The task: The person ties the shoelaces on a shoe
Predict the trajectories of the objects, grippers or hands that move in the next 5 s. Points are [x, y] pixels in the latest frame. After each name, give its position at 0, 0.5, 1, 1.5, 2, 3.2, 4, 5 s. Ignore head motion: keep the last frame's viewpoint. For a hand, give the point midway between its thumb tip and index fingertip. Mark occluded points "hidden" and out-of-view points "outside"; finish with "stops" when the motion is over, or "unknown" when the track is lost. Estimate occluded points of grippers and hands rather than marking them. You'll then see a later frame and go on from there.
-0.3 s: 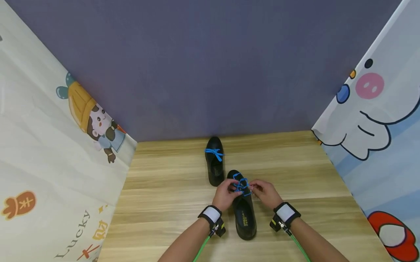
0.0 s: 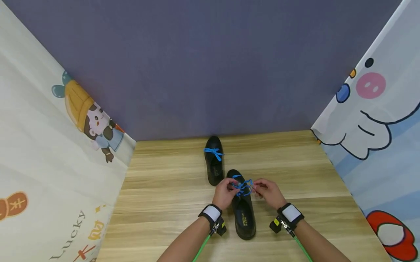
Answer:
blue shoelace: [243, 187] [243, 187] [242, 189] [242, 191] [239, 193] [240, 196] [239, 195] [240, 191]
left hand: [240, 188] [241, 188] [239, 188] [237, 188] [217, 196] [235, 202] [227, 204] [232, 183]
right hand: [256, 187] [250, 194] [250, 197] [256, 199] [282, 199] [251, 198] [257, 202] [251, 185]

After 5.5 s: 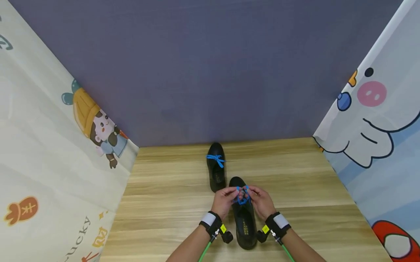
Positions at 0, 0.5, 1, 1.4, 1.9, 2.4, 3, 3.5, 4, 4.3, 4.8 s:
right hand: [248, 191] [246, 190] [246, 192] [248, 192] [248, 192] [247, 192] [246, 196] [245, 197] stops

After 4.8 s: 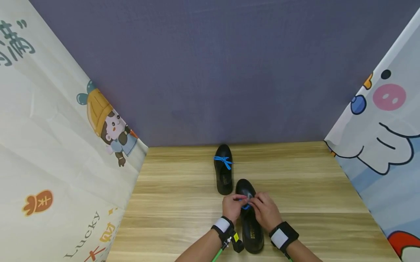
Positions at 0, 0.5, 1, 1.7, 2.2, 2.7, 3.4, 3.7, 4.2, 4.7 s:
left hand: [250, 200] [250, 200] [250, 199] [246, 202] [243, 202] [241, 206] [241, 206] [238, 206] [237, 207] [246, 204]
right hand: [252, 203] [253, 202] [253, 203] [258, 212] [258, 212] [261, 214] [262, 213] [264, 213] [266, 213] [254, 206]

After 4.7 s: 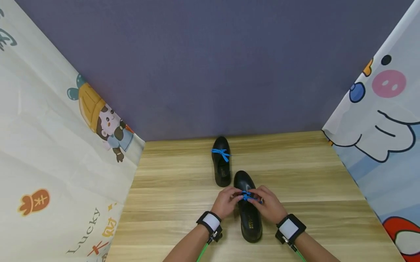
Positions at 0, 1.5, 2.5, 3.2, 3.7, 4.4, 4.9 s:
left hand: [244, 196] [241, 194] [240, 196] [243, 202] [241, 202] [235, 203] [232, 205]
right hand: [252, 198] [260, 198] [261, 202] [258, 204] [259, 204] [265, 207] [268, 209]

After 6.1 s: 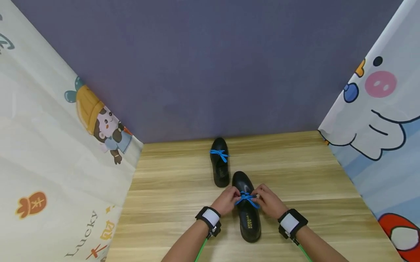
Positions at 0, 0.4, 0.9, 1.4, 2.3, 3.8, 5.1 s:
left hand: [243, 199] [242, 199] [242, 197] [238, 195] [235, 191] [239, 202] [232, 192]
right hand: [254, 199] [255, 200] [256, 198] [259, 197] [263, 194] [256, 204] [261, 194]

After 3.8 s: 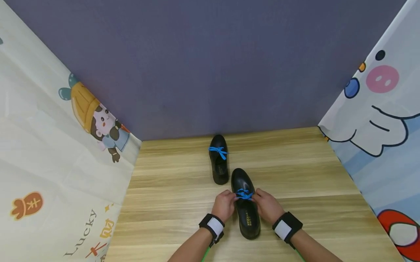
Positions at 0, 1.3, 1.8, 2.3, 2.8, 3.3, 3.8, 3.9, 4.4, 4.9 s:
black leather shoe: [245, 204] [245, 204] [244, 204] [244, 204] [245, 195] [247, 183] [245, 173] [245, 172] [245, 167] [244, 160]
blue shoelace: [244, 195] [242, 195] [242, 195] [240, 196] [240, 186] [242, 174] [241, 164] [241, 164] [241, 158] [240, 153]
left hand: [239, 200] [232, 190] [228, 185] [226, 174] [228, 173] [226, 174] [227, 180] [233, 181] [235, 181] [222, 182]
right hand: [255, 202] [260, 192] [240, 211] [236, 218] [239, 206] [240, 191] [240, 180] [240, 179] [241, 172] [240, 167]

